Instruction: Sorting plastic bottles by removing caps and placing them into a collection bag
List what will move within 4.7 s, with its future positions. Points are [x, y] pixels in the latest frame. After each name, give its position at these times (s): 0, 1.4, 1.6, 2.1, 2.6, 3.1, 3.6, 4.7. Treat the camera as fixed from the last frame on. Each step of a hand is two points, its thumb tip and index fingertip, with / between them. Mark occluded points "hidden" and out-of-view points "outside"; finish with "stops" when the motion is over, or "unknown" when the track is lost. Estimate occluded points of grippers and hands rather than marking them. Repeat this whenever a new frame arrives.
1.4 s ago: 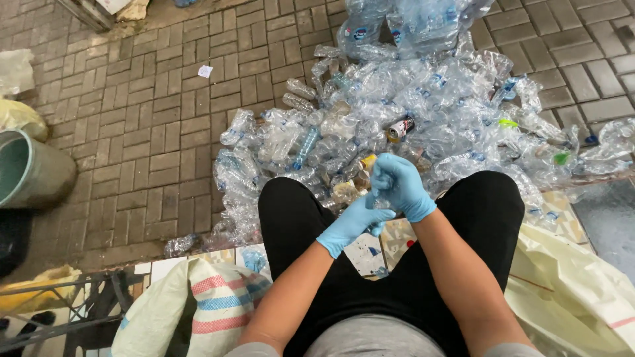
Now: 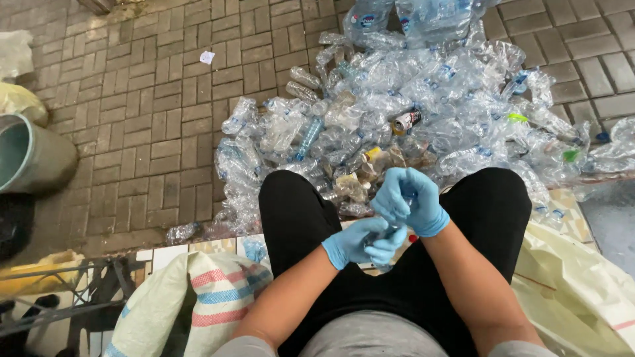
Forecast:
clear plastic bottle with blue neck ring: [389, 228] [370, 182] [368, 181] [315, 183] [164, 351] hidden hidden hidden
left hand: [385, 226]/[396, 237] [379, 189]/[375, 179] [380, 192]/[375, 190] [337, 194]/[336, 205] [199, 346]/[175, 339] outside [225, 313]/[192, 299] [407, 165]/[399, 157]
right hand: [412, 163]/[401, 199] [370, 153]/[369, 167] [361, 159]/[360, 167] [315, 196]/[305, 163] outside/[129, 347] [189, 346]/[162, 343] [225, 281]/[200, 272] [420, 190]/[421, 191]

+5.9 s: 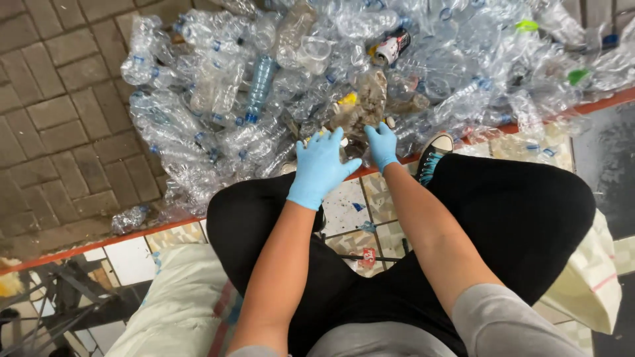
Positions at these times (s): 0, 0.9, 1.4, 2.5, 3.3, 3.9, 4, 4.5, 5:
dirty brownish plastic bottle: [371, 99] [357, 277] [365, 250] [368, 213] [378, 302] [368, 240] [363, 224] [361, 253] [385, 302]
left hand: [360, 161]/[341, 132] [368, 273]/[382, 272] [354, 232]/[376, 235] [366, 213]/[338, 172] [352, 235]/[390, 242] [377, 210]/[377, 200] [374, 202]/[370, 183] [377, 228]/[369, 228] [377, 249]/[383, 251]
right hand: [367, 130]/[371, 131] [377, 183]/[362, 159] [379, 190]/[364, 163] [370, 153]/[380, 136] [384, 237]/[367, 226] [339, 202]/[343, 192] [332, 197]/[340, 184] [335, 212]/[340, 195] [391, 240]/[350, 234]

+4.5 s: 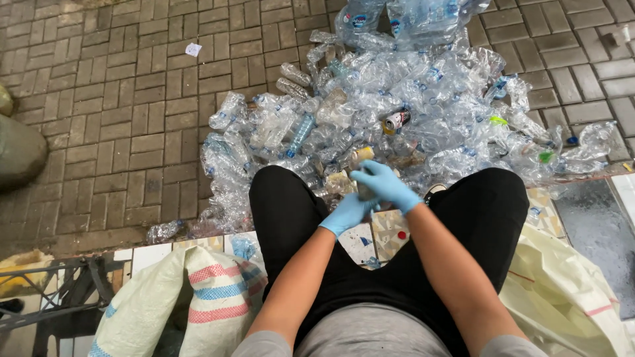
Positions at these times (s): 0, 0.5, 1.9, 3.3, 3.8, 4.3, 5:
dirty brownish plastic bottle: [368, 195] [382, 203] [381, 232] [361, 186] [359, 186] [345, 169] [108, 319]
left hand: [382, 204]/[377, 211] [381, 211]/[386, 216] [371, 220]/[386, 244] [363, 193]/[359, 200] [367, 194]/[360, 200] [352, 182]/[344, 164] [128, 338]/[87, 324]
right hand: [352, 176]/[356, 172] [389, 166]/[362, 169] [422, 181]/[400, 199] [356, 161]/[361, 170] [352, 166]/[357, 170] [342, 155]/[350, 157] [117, 293]/[102, 266]

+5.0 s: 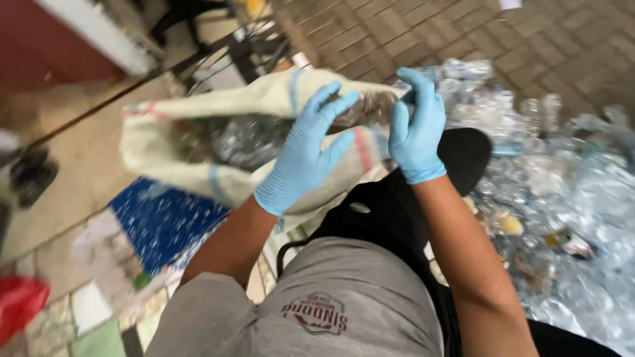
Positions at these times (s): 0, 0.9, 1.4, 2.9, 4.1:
stained clear plastic cup: hidden hidden hidden [475, 262] [501, 263]
left hand: [355, 134]/[358, 96] [329, 157]/[312, 95] [483, 241]/[512, 196] [512, 262]/[519, 243] [495, 270]/[491, 271]
right hand: [398, 107]/[401, 76] [398, 95]/[403, 59] [530, 204]/[553, 190] [484, 275]/[483, 276] [504, 265]/[515, 258]

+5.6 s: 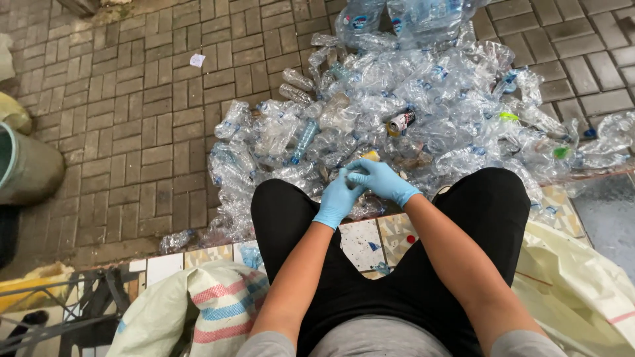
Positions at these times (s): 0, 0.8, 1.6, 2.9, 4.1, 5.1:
stained clear plastic cup: [354, 179] [360, 182] [349, 173] [351, 174] [347, 170] outside
left hand: [367, 184]/[355, 174] [373, 190]/[353, 153] [353, 174]/[353, 155] [368, 184]/[353, 161] [353, 171]/[342, 162] outside
right hand: [346, 177]/[347, 169] [352, 169]/[352, 164] [347, 181]/[350, 156] [362, 170]/[354, 154] [350, 172]/[352, 168] outside

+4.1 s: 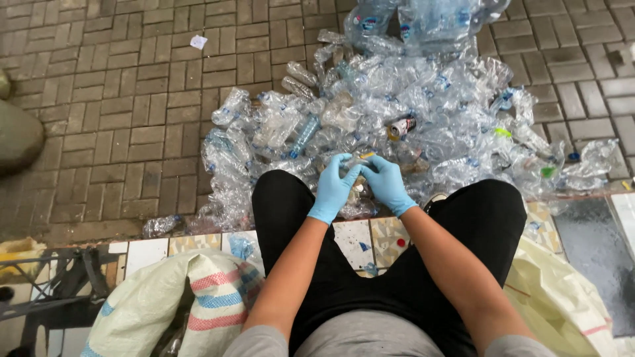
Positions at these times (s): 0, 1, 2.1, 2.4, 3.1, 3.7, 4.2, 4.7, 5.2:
stained clear plastic cup: [355, 167] outside hidden hidden hidden hidden hidden hidden hidden
clear plastic cup: hidden hidden hidden hidden hidden hidden [379, 189] [377, 180] [368, 196]
left hand: [362, 167]/[351, 158] outside [251, 244]/[225, 216] [326, 201]/[316, 175] [373, 140]/[367, 130] [373, 147]/[365, 142] [375, 160]/[368, 155] [394, 197]/[375, 188] [386, 205]/[378, 197]
right hand: [357, 169]/[360, 165] outside [263, 215]/[240, 191] [342, 195]/[335, 174] [387, 201]/[390, 196] [378, 208]/[383, 204] [388, 192]/[392, 185] [390, 186]/[388, 178] [381, 204]/[381, 192]

